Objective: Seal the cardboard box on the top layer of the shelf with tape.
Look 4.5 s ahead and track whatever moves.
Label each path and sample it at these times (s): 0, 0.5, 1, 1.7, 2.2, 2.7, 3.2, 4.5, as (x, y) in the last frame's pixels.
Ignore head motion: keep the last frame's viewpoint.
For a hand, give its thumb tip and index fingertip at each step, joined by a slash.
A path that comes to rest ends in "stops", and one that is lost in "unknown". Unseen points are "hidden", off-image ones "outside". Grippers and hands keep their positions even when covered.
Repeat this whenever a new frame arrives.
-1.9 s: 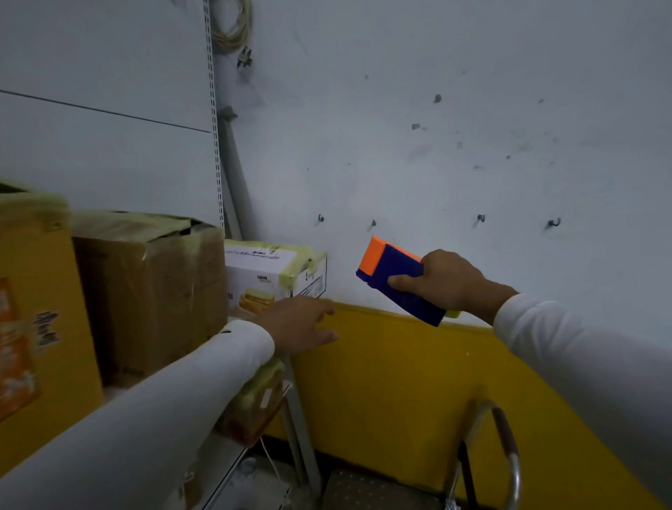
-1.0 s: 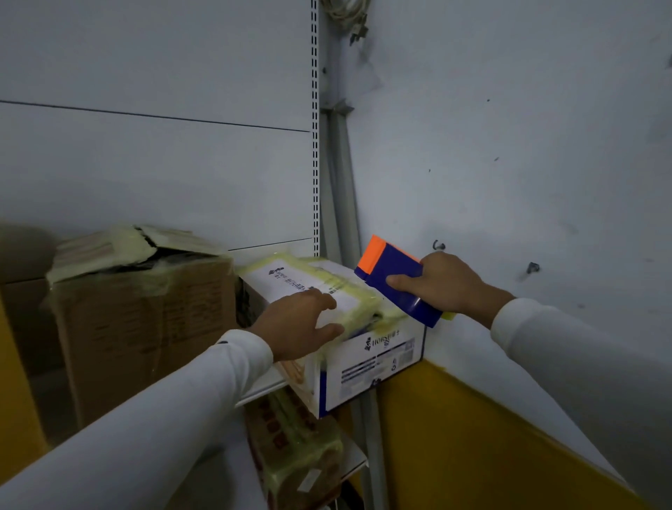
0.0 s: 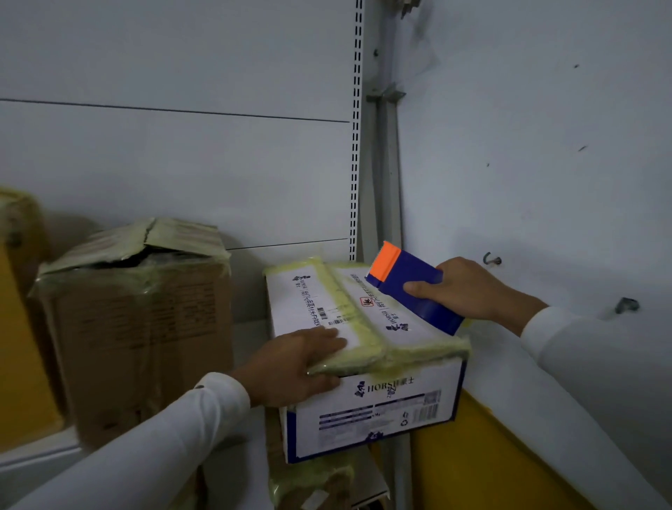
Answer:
blue and orange tape dispenser: (417, 288) (433, 290) (420, 288) (452, 297) (435, 300) (438, 297) (428, 298) (395, 307)
white and blue cardboard bread box: (359, 352) (369, 355) (364, 361) (356, 366) (363, 358) (363, 355) (361, 355) (365, 347)
left hand: (342, 375)/(349, 329) (375, 378)/(378, 333) (315, 359)/(328, 336) (347, 341)/(333, 344) (325, 308)/(317, 317) (321, 303)/(318, 298) (354, 371)/(364, 327) (340, 284)/(354, 283)
right hand: (406, 286)/(434, 298) (423, 289)/(449, 303) (411, 286)/(437, 298) (441, 294)/(471, 308) (426, 296)/(444, 308) (430, 293)/(447, 303) (420, 296)/(436, 304) (390, 311)/(397, 310)

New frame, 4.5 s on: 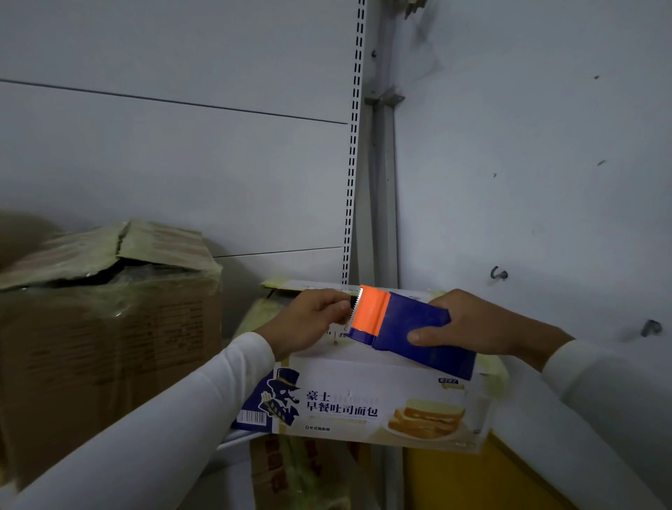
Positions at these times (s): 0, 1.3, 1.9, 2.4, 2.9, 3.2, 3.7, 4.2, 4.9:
blue and orange tape dispenser: (412, 330) (405, 281) (374, 292) (373, 298) (373, 299) (373, 299) (413, 293) (401, 306) (487, 314)
white and blue cardboard bread box: (368, 373) (368, 373) (368, 373) (368, 373) (368, 373) (359, 363) (364, 367) (359, 369) (350, 374)
left hand: (347, 302)/(361, 301) (260, 266)/(265, 277) (241, 282)/(244, 292) (253, 297)/(244, 298) (292, 307)/(269, 302) (302, 302)/(296, 288) (299, 301)/(298, 292) (328, 309)/(329, 296) (336, 308)/(330, 300)
right hand: (407, 335)/(414, 333) (400, 278)/(409, 291) (356, 289)/(372, 295) (357, 295)/(372, 301) (357, 296)/(369, 304) (357, 298)/(368, 305) (402, 296)/(415, 307) (383, 300)/(399, 307) (471, 311)/(488, 328)

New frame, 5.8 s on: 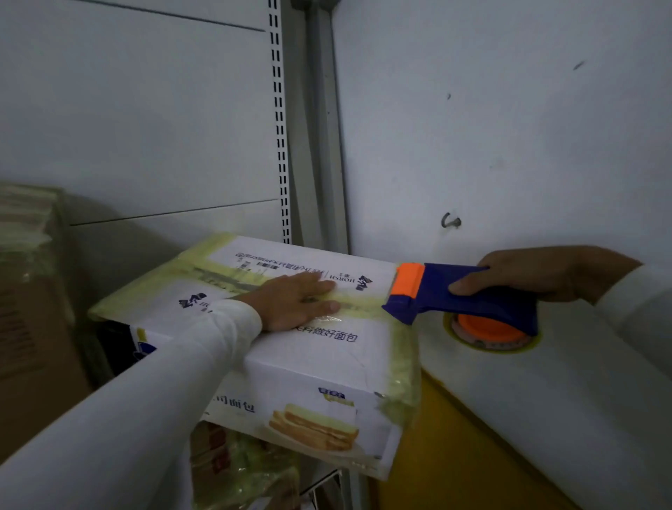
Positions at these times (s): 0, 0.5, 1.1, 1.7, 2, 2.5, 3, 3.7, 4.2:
blue and orange tape dispenser: (464, 300) (510, 343) (489, 370) (525, 436) (482, 415) (539, 427) (488, 441) (386, 449) (332, 463)
white and blue cardboard bread box: (278, 342) (275, 347) (266, 348) (249, 356) (250, 359) (297, 377) (297, 367) (285, 375) (285, 375)
left hand: (340, 307)/(338, 281) (336, 317)/(337, 287) (369, 323)/(353, 284) (374, 396)/(361, 354) (393, 401)/(361, 351) (377, 396)/(360, 368) (337, 396)/(321, 338) (270, 380)/(293, 345) (218, 388)/(229, 402)
right hand: (445, 302)/(472, 316) (498, 337)/(518, 358) (473, 356)/(499, 383) (481, 426)/(532, 425) (458, 411)/(509, 426) (518, 421)/(552, 438) (476, 445)/(475, 434) (389, 465)/(375, 429) (327, 490)/(316, 437)

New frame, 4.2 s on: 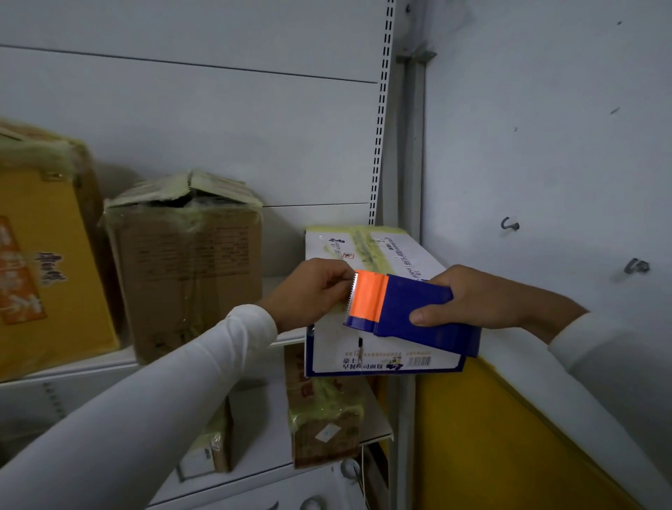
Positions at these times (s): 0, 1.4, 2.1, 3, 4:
blue and orange tape dispenser: (414, 313) (436, 309) (448, 317) (440, 315) (509, 327)
left hand: (351, 282)/(355, 292) (326, 308)/(327, 282) (347, 310)/(351, 286) (344, 310)/(348, 288) (417, 318)/(410, 291)
right hand: (413, 316)/(404, 308) (421, 307)/(426, 309) (436, 315)/(445, 323) (433, 316)/(444, 327) (493, 325)/(524, 334)

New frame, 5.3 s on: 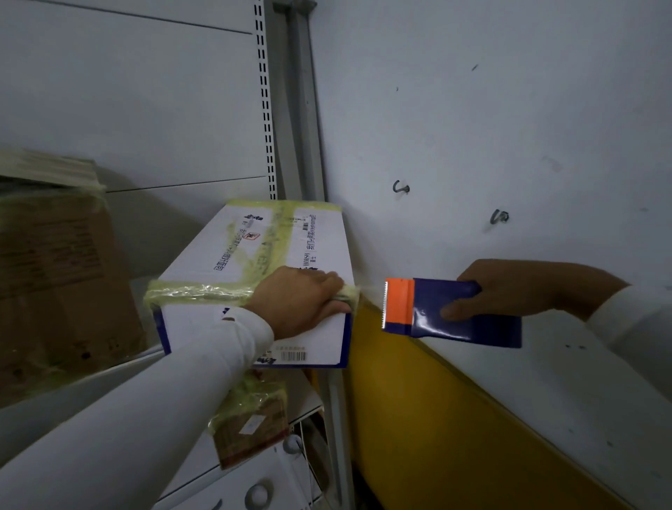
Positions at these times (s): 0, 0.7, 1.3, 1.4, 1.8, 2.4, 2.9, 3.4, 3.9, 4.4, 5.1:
blue and orange tape dispenser: (452, 311) (414, 311) (424, 280) (411, 273) (375, 274) (371, 253) (386, 249) (383, 256) (376, 267) (359, 285) (293, 298)
white and blue cardboard bread box: (265, 284) (255, 286) (273, 295) (271, 294) (273, 280) (292, 285) (280, 281) (292, 283) (280, 286) (266, 285) (259, 281)
left hand: (349, 304)/(333, 287) (353, 306)/(334, 288) (329, 309)/(321, 302) (304, 312)/(309, 299) (273, 294)/(248, 256) (244, 300)/(249, 255) (309, 302)/(306, 244) (238, 282)/(261, 241) (312, 319)/(298, 288) (231, 306)/(246, 273) (202, 279)/(218, 257)
right hand: (439, 311)/(472, 316) (395, 307)/(432, 308) (407, 274)/(436, 287) (396, 269)/(421, 280) (360, 272)/(377, 276) (358, 248)/(379, 261) (374, 244)/(404, 256) (371, 249)/(395, 264) (364, 263)/(381, 274) (350, 278)/(366, 288) (284, 307)/(285, 296)

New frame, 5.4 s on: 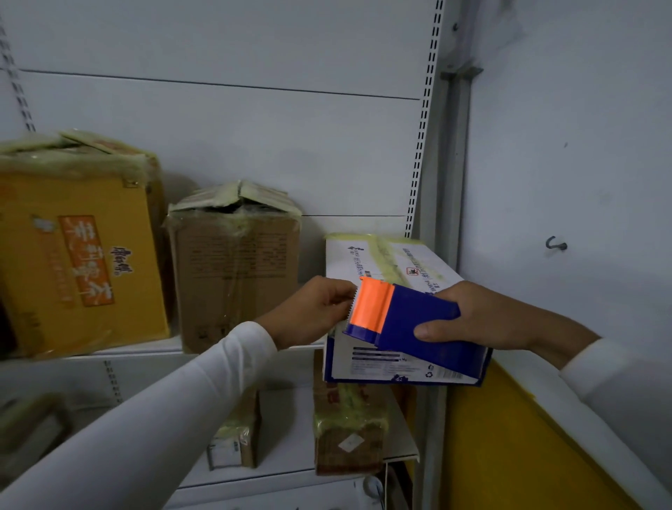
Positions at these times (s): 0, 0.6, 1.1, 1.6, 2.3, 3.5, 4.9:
blue and orange tape dispenser: (417, 326) (465, 314) (452, 314) (449, 317) (532, 335) (576, 355) (552, 307)
white and blue cardboard bread box: (399, 309) (399, 309) (399, 309) (399, 309) (400, 312) (392, 310) (407, 325)
left hand: (359, 301)/(370, 303) (310, 299)/(312, 308) (332, 304)/(330, 283) (373, 316)/(368, 267) (404, 324)/(395, 284) (502, 346)/(481, 321) (454, 338)/(433, 318)
right hand: (411, 333)/(410, 324) (450, 312)/(464, 322) (438, 310)/(441, 315) (434, 314)/(440, 319) (512, 332)/(547, 345) (546, 351)/(591, 353) (541, 299)/(569, 321)

